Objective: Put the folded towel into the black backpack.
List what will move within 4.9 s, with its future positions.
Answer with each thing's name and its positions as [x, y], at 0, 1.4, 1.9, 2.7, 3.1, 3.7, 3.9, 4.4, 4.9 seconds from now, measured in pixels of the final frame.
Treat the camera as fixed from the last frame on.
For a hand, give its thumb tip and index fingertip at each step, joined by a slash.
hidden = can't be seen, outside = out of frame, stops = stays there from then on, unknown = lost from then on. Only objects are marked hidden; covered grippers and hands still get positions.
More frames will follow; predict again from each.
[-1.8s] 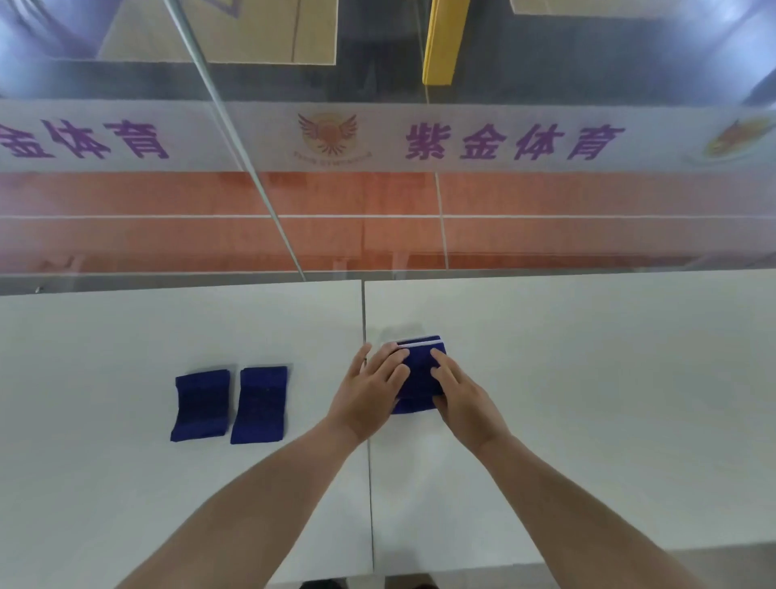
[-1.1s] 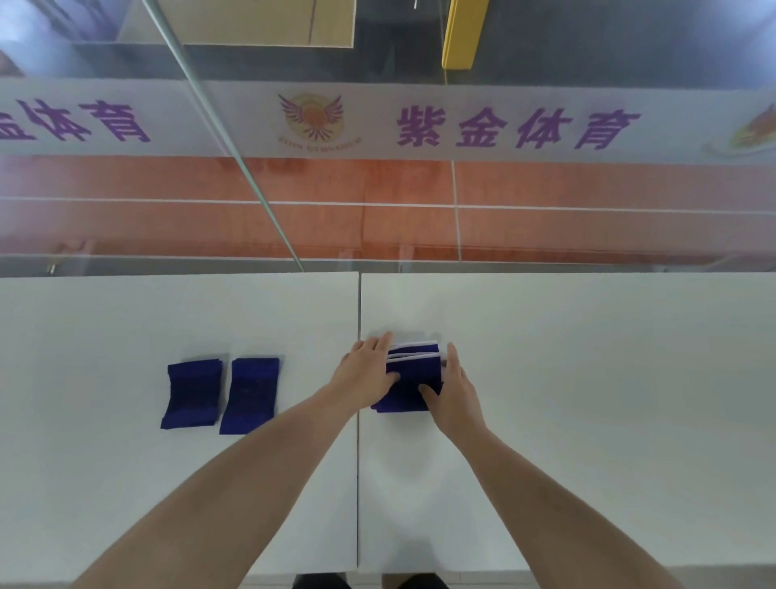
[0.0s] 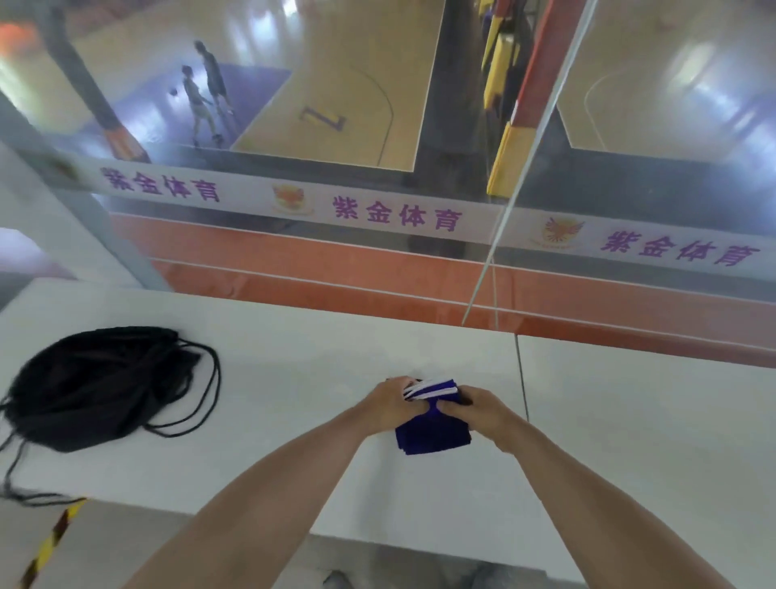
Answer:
blue towel with white edging: [433, 417] [95, 353] [110, 354] [80, 368] [86, 372] [84, 377] [87, 374] [89, 364] [90, 364]
black drawstring backpack: [99, 387] [12, 384] [87, 387] [72, 398] [96, 407] [88, 397] [84, 392] [115, 389] [134, 393]
left hand: [428, 405]/[427, 399] [24, 410]/[40, 403] [65, 447]/[90, 434] [68, 403]/[85, 369] [75, 404]/[95, 369] [71, 402]/[96, 381] [69, 401]/[97, 377] [83, 389]/[103, 366] [87, 386]/[107, 365]
right hand: [436, 405]/[435, 399] [114, 351]/[125, 345] [125, 347]/[139, 340] [95, 365]/[104, 369] [125, 380]/[139, 368] [124, 348]/[120, 350] [113, 342]/[110, 344] [112, 392]/[105, 383] [123, 402]/[131, 394]

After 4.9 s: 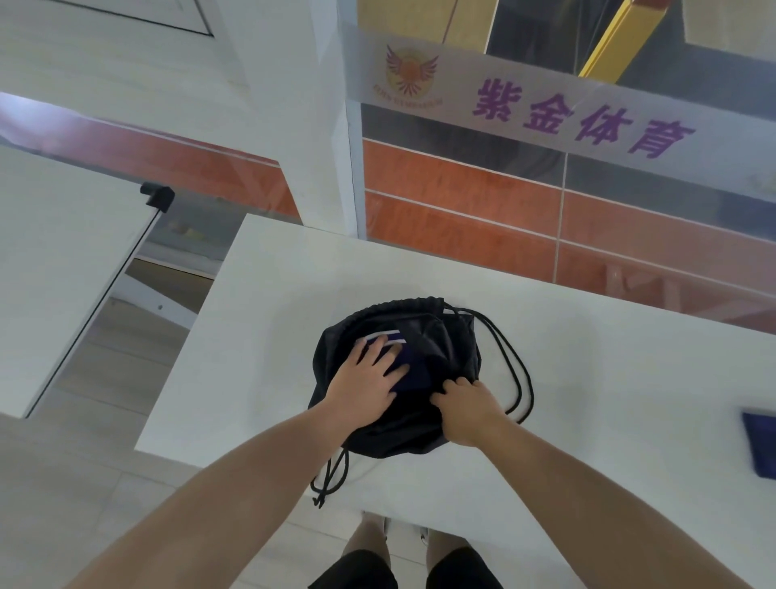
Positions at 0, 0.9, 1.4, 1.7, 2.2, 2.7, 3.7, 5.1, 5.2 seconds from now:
small dark blue wristband: [761, 444] [761, 444] [761, 444] [761, 444] [761, 444] [761, 444] [761, 444] [773, 471] [765, 470]
black drawstring backpack: [395, 379] [381, 353] stops
left hand: [395, 390]/[403, 361] [506, 400]/[521, 394] outside outside outside outside outside outside/[772, 449] outside/[767, 447]
right hand: [448, 418]/[436, 399] [597, 415]/[591, 415] outside outside outside outside outside outside outside

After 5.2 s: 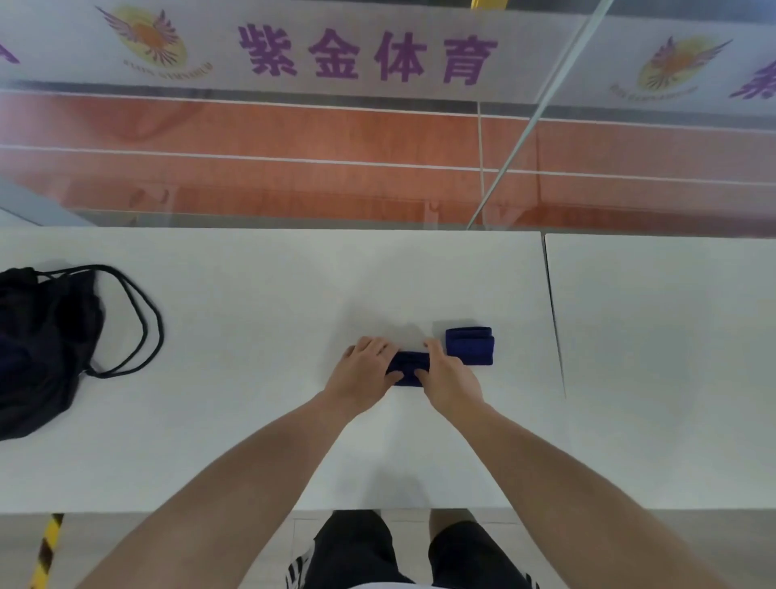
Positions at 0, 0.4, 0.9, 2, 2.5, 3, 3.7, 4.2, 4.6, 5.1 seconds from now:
small dark blue wristband: [409, 368] [411, 371] [472, 357] [470, 349] [435, 361] [284, 438] outside outside outside outside
small dark blue wristband: [470, 346] [470, 346] [470, 346] [472, 361] [433, 377] [288, 460] outside outside outside outside
black drawstring backpack: [42, 352] [42, 352] [42, 352] [42, 352] [42, 352] [42, 352] [42, 352] [69, 354] [53, 355] [47, 357]
left hand: [398, 368]/[396, 346] [403, 374]/[397, 357] [472, 385]/[465, 340] [457, 345]/[451, 333] [422, 375]/[420, 356] [266, 457]/[260, 453] outside outside outside outside
right hand: [421, 367]/[427, 348] [425, 376]/[423, 364] [486, 356]/[480, 358] [469, 354]/[479, 352] [435, 373]/[445, 343] [292, 450]/[303, 433] outside outside outside outside

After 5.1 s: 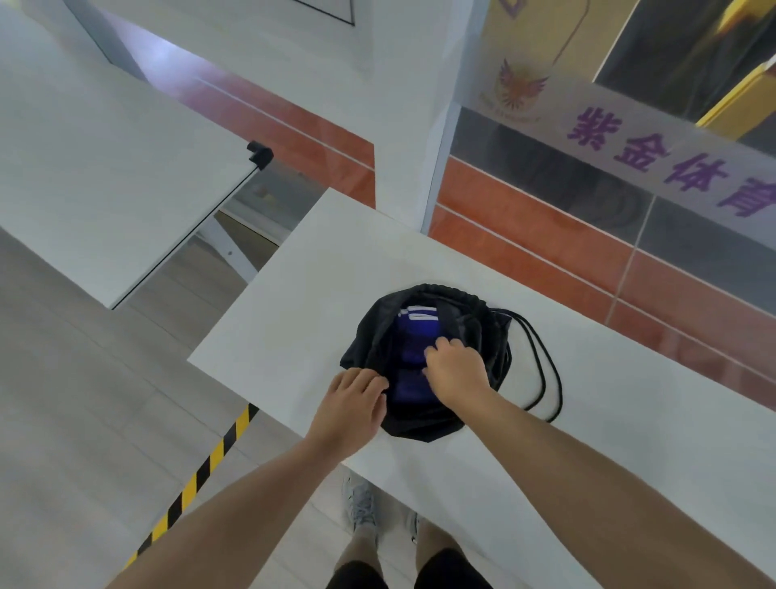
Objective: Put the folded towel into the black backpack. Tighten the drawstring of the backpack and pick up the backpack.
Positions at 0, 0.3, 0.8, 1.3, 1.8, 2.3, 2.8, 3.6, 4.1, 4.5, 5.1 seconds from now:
blue towel with white edging: [418, 334] [418, 334] [435, 328] [445, 332] [442, 341] hidden hidden hidden hidden hidden hidden
left hand: [382, 394]/[386, 386] [385, 368]/[366, 349] [348, 316]/[350, 324] [346, 303]/[349, 313] [346, 317]/[328, 326] [310, 299]/[296, 316] [263, 299]/[265, 299] [376, 318]/[374, 324] [380, 299]/[354, 321] [324, 273]/[298, 299] [431, 360]/[435, 305]
right hand: [427, 365]/[433, 354] [488, 333]/[505, 331] [532, 349]/[535, 356] [532, 365]/[528, 309] [529, 357]/[561, 381] [622, 339]/[634, 369] [664, 381]/[671, 404] [509, 354]/[521, 365] [536, 320]/[544, 353] [591, 327]/[601, 360] [467, 367]/[467, 333]

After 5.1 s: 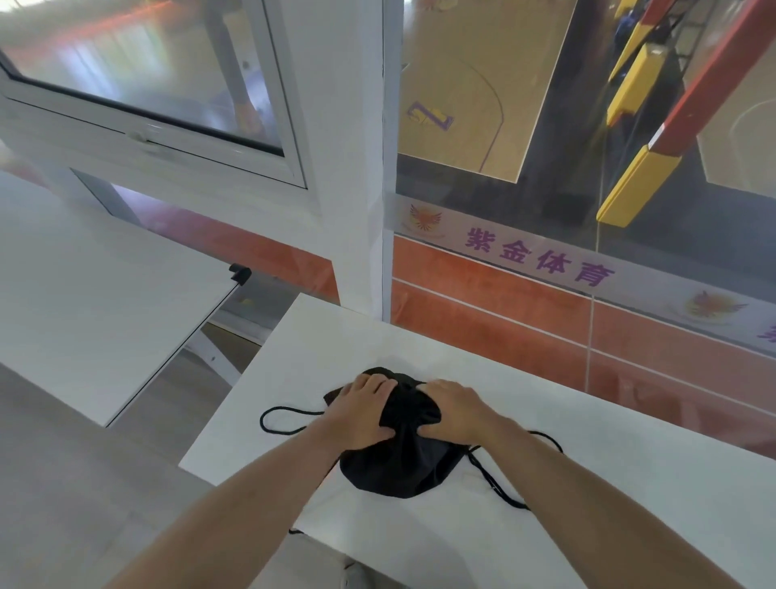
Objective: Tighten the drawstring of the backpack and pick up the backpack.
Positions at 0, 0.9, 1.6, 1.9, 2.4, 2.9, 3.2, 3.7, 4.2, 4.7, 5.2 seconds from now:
black drawstring backpack: [400, 435] [458, 456] outside hidden hidden hidden hidden hidden hidden hidden hidden
left hand: [392, 429]/[391, 381] [505, 417]/[511, 403] outside unknown
right hand: [421, 429]/[419, 401] [525, 436]/[522, 409] outside unknown

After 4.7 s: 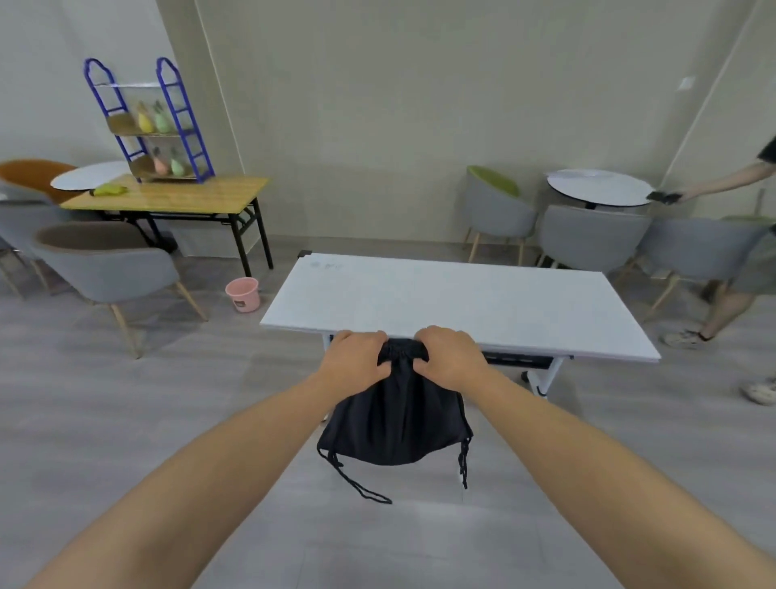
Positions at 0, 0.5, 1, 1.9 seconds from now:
black drawstring backpack: [398, 410] [398, 287] [395, 263] [395, 271]
left hand: [387, 359]/[380, 355] [393, 254]/[386, 252] [387, 235]/[385, 238] [390, 241]/[388, 239]
right hand: [415, 358]/[420, 355] [413, 253]/[416, 253] [403, 237]/[405, 237] [401, 241]/[405, 241]

